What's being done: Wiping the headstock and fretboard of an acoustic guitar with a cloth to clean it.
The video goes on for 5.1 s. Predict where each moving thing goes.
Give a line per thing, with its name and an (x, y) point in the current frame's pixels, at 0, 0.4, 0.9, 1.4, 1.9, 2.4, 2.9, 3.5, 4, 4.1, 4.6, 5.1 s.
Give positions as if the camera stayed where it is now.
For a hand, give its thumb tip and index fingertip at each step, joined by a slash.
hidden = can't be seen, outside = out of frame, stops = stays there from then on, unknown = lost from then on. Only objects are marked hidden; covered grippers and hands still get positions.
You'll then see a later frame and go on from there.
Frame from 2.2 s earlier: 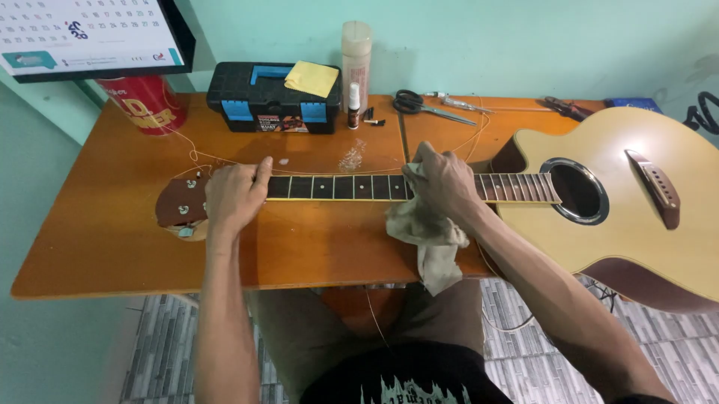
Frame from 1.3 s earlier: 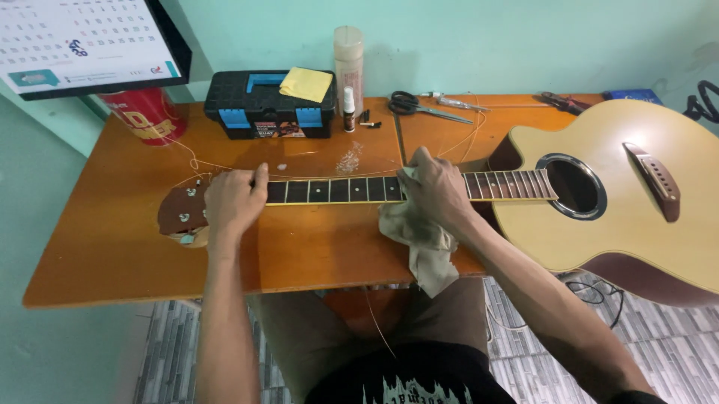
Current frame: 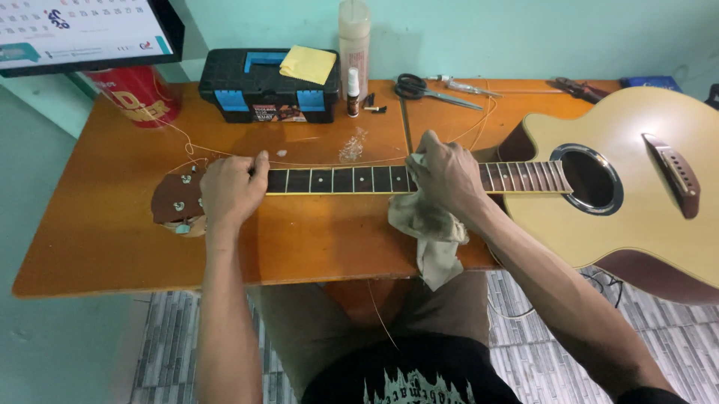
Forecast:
beige cleaning cloth: (430, 228) (428, 228) (428, 231) (430, 230) (428, 225) (429, 226) (428, 229) (425, 230) (425, 232) (424, 231) (432, 216) (566, 167)
right hand: (413, 170)/(421, 156) (412, 175)/(424, 163) (420, 192)/(426, 172) (410, 187)/(423, 172) (409, 169)/(419, 158) (405, 162)/(417, 151) (412, 171)/(422, 159) (413, 173)/(424, 164) (415, 187)/(426, 174) (417, 184)/(425, 168) (420, 151)/(431, 143) (590, 106)/(622, 105)

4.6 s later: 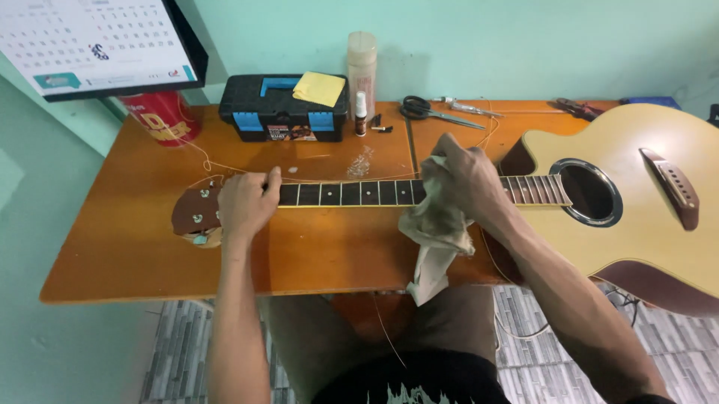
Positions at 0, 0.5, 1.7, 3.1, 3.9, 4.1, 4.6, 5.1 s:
beige cleaning cloth: (436, 230) (561, 183) (457, 154) (467, 162) (443, 175) (455, 177) (462, 175) (462, 158)
right hand: (424, 168)/(434, 161) (580, 126)/(610, 126) (442, 206)/(424, 205) (442, 219)/(427, 217) (436, 187)/(417, 185) (418, 182)/(402, 190) (419, 178)/(402, 181) (423, 193)/(403, 192)

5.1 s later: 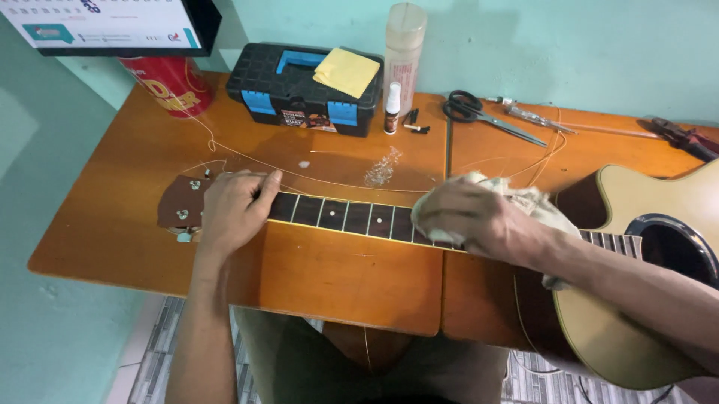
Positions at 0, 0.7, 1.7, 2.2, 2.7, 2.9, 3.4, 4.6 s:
beige cleaning cloth: (506, 204) (494, 206) (468, 199) (452, 218) (478, 196) (464, 205) (444, 211) (458, 208)
right hand: (442, 243)/(419, 229) (432, 270)/(425, 263) (457, 261)/(430, 236) (466, 240)/(429, 215) (459, 266)/(423, 237) (439, 247)/(419, 228) (439, 221)/(421, 207) (441, 257)/(429, 248)

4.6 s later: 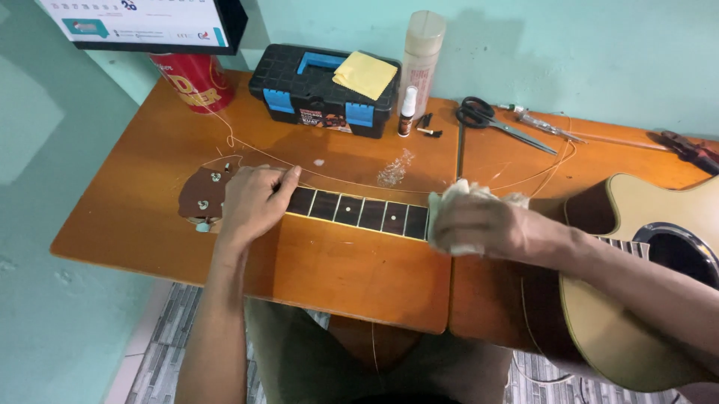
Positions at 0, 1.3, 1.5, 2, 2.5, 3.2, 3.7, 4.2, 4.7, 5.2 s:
beige cleaning cloth: (472, 208) (535, 165) (606, 198) (531, 276) (526, 283) (512, 272) (506, 264) (500, 266) (498, 268) (496, 269)
right hand: (454, 255)/(442, 245) (537, 174)/(531, 131) (529, 194)/(508, 156) (448, 242)/(430, 225) (458, 249)/(437, 241) (455, 246)/(436, 237) (448, 232)/(436, 219) (446, 232)/(431, 212) (436, 231)/(428, 214) (444, 220)/(432, 213)

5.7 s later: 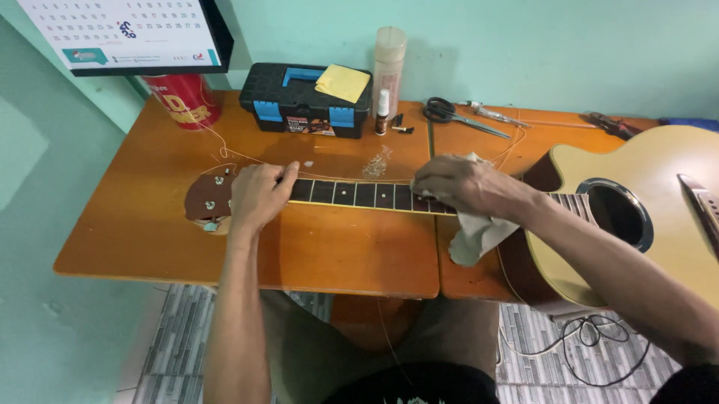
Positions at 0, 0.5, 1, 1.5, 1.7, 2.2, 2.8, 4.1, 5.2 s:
beige cleaning cloth: (476, 228) (470, 230) (467, 233) (467, 230) (468, 240) (471, 244) (456, 236) stops
right hand: (429, 198)/(419, 193) (431, 192)/(422, 186) (429, 194)/(419, 189) (428, 193)/(416, 190) (439, 219)/(427, 215) (437, 230)/(426, 222) (416, 207)/(406, 202) (418, 214)/(408, 206) (417, 214)/(406, 206)

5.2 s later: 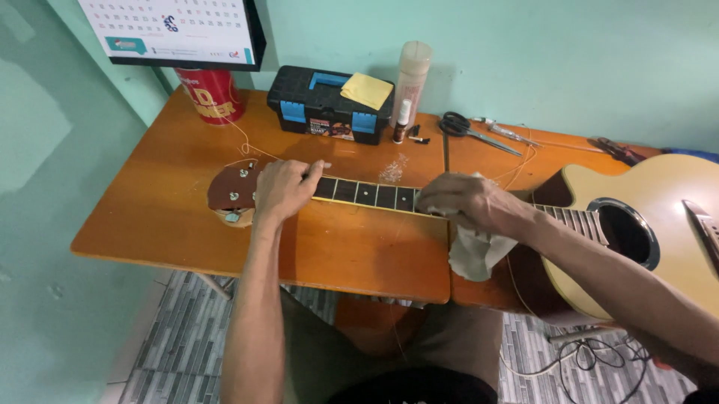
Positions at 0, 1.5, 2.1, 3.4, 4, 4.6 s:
right hand: (437, 218)/(425, 210) (439, 228)/(431, 223) (444, 221)/(429, 214) (433, 198)/(423, 194) (438, 208)/(424, 212) (446, 210)/(423, 219)

